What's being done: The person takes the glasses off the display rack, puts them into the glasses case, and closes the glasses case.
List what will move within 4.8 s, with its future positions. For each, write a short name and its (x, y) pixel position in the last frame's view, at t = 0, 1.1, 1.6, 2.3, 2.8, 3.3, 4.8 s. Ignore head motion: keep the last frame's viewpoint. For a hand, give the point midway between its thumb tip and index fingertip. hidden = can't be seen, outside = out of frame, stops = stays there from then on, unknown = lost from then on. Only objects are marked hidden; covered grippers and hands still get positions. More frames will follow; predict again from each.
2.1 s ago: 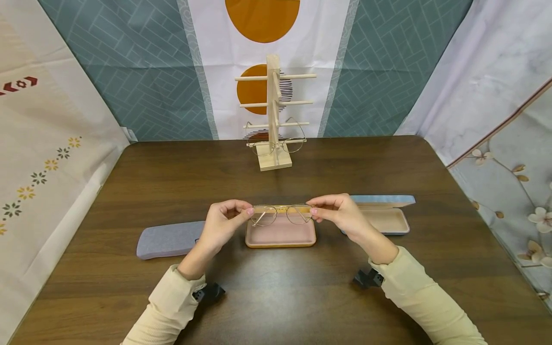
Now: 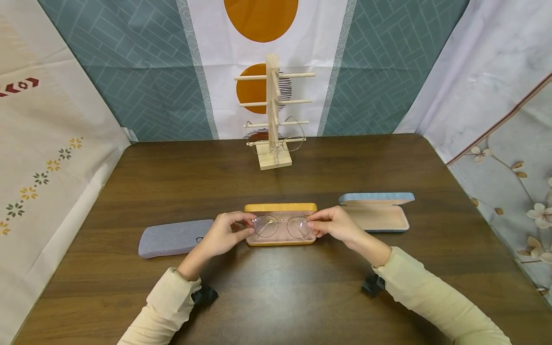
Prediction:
left hand: (253, 227) (254, 232) (255, 235) (250, 232) (240, 224) (243, 206) (252, 213)
right hand: (306, 224) (304, 226) (304, 226) (312, 223) (318, 217) (314, 203) (308, 208)

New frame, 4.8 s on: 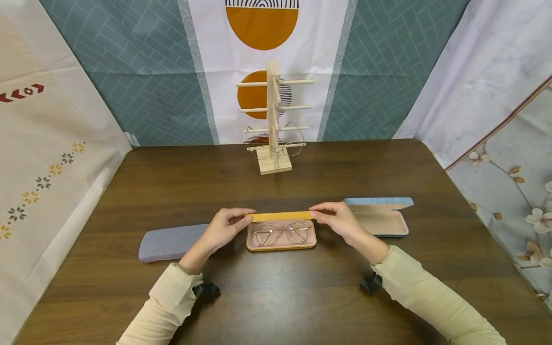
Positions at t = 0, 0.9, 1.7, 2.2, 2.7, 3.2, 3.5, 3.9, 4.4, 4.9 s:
left hand: (252, 217) (251, 226) (251, 230) (251, 234) (251, 235) (250, 235) (249, 224) (246, 208) (243, 190) (237, 178)
right hand: (308, 212) (309, 221) (309, 225) (310, 229) (309, 229) (308, 227) (310, 220) (310, 205) (308, 189) (304, 177)

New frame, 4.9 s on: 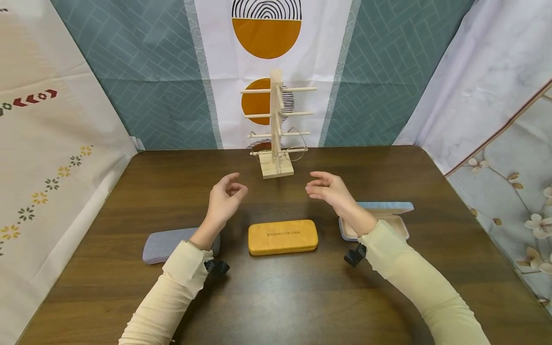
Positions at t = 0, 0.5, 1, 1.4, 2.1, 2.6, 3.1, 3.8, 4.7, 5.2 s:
left hand: (240, 181) (240, 170) (241, 161) (241, 154) (246, 148) (249, 148) (250, 149) (248, 151) (247, 153) (247, 157)
right hand: (306, 181) (307, 169) (307, 160) (304, 153) (305, 143) (302, 144) (303, 145) (303, 146) (305, 150) (305, 153)

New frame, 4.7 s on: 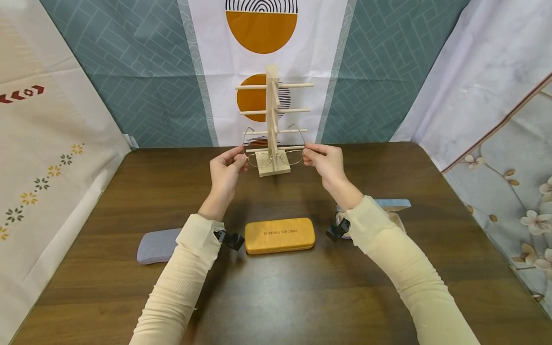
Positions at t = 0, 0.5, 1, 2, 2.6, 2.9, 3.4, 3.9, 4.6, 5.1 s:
gold wire-framed glasses: (274, 157) (275, 161) (274, 166) (276, 178) (276, 184) (277, 189) (279, 194) stops
left hand: (243, 151) (242, 155) (242, 160) (243, 172) (243, 179) (243, 183) (244, 189) (245, 192) (245, 193) (248, 195)
right hand: (301, 147) (302, 151) (302, 157) (303, 168) (305, 174) (306, 177) (308, 184) stops

